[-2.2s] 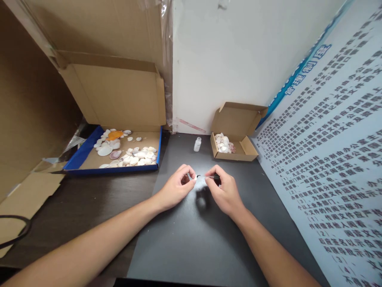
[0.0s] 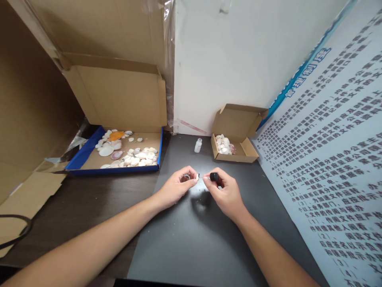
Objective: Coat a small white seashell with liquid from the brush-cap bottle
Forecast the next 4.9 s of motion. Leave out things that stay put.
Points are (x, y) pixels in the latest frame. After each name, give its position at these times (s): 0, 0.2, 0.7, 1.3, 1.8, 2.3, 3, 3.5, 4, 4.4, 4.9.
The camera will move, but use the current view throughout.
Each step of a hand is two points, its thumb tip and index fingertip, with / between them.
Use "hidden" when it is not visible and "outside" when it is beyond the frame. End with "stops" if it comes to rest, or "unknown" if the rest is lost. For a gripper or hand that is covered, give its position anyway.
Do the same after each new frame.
left hand: (199, 180)/(196, 181) (198, 179)/(195, 180) (196, 179)/(196, 180) (194, 179)/(194, 179) (194, 177)/(193, 178) (194, 176)/(193, 176) (194, 176)/(192, 176) (195, 175)/(193, 177) (195, 173)/(192, 176) stops

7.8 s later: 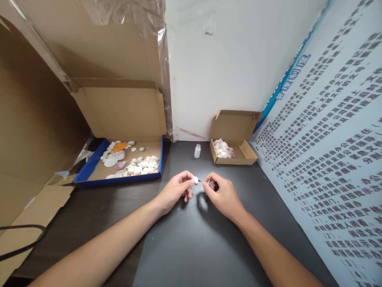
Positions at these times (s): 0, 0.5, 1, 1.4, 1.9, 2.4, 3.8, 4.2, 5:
small white seashell: (195, 180) (196, 182) (195, 183) (195, 182) (194, 181) (194, 181) (195, 182) (195, 183) (201, 187)
left hand: (197, 180)/(195, 183) (196, 182)/(194, 184) (195, 181)/(194, 185) (195, 182)/(194, 185) (194, 181)/(193, 183) (194, 182)/(192, 183) (195, 184)/(194, 185) (197, 184)/(196, 185) (201, 185)/(201, 189)
right hand: (205, 184)/(206, 187) (202, 185)/(204, 189) (204, 184)/(206, 188) (204, 184)/(207, 189) (206, 184)/(206, 188) (207, 185)/(204, 187) (206, 186)/(208, 183) (214, 193)/(213, 181) (211, 191)/(209, 186)

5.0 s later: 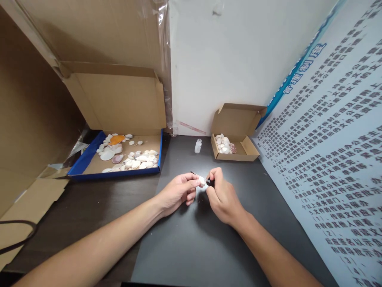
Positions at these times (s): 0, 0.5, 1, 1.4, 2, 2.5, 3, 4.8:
black brush cap: (208, 183) (209, 180) (218, 176) (214, 177) (212, 177) (213, 178) (214, 178) (210, 183)
small white seashell: (202, 183) (200, 180) (192, 174) (192, 173) (192, 173) (192, 172) (192, 173) hidden
left hand: (202, 181)/(202, 185) (201, 180)/(199, 183) (193, 176)/(191, 175) (193, 175)/(190, 175) (193, 175)/(190, 175) (192, 175)/(189, 174) (191, 175)/(190, 175) (126, 144)/(131, 144)
right hand: (211, 187)/(210, 182) (211, 185)/(210, 180) (217, 180)/(214, 177) (216, 180)/(213, 178) (213, 181)/(210, 179) (213, 182)/(211, 181) (215, 181)/(211, 180) (212, 185)/(208, 186)

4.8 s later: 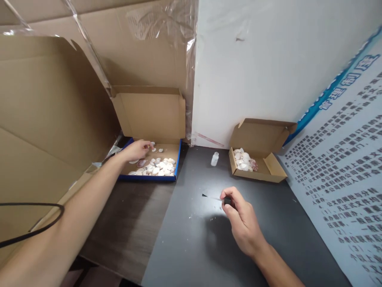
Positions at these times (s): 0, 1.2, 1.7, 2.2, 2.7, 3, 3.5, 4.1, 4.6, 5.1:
black brush cap: (225, 201) (237, 188) (243, 185) (235, 147) (236, 149) (238, 148) (235, 151) (239, 150) (246, 146) (251, 139)
small clear bottle: (215, 159) (215, 159) (215, 159) (217, 157) (222, 160) (222, 160) (223, 161) (223, 161) (224, 161) (211, 155)
small white seashell: (153, 149) (196, 135) hidden hidden hidden hidden hidden hidden hidden hidden
left hand: (150, 151)/(154, 151) (199, 142)/(198, 138) (214, 161)/(213, 153) (219, 161)/(218, 159) (225, 164)/(221, 163) (226, 164)/(221, 164) (227, 164)/(222, 164) (227, 164)/(223, 164) (225, 165)/(222, 164) (214, 159)/(211, 158)
right hand: (227, 204)/(223, 204) (237, 189)/(234, 188) (244, 186)/(241, 184) (234, 149)/(231, 149) (236, 148)/(233, 151) (236, 148)/(233, 150) (234, 152)/(230, 153) (237, 151)/(233, 153) (243, 145)/(240, 149) (250, 140)/(249, 138)

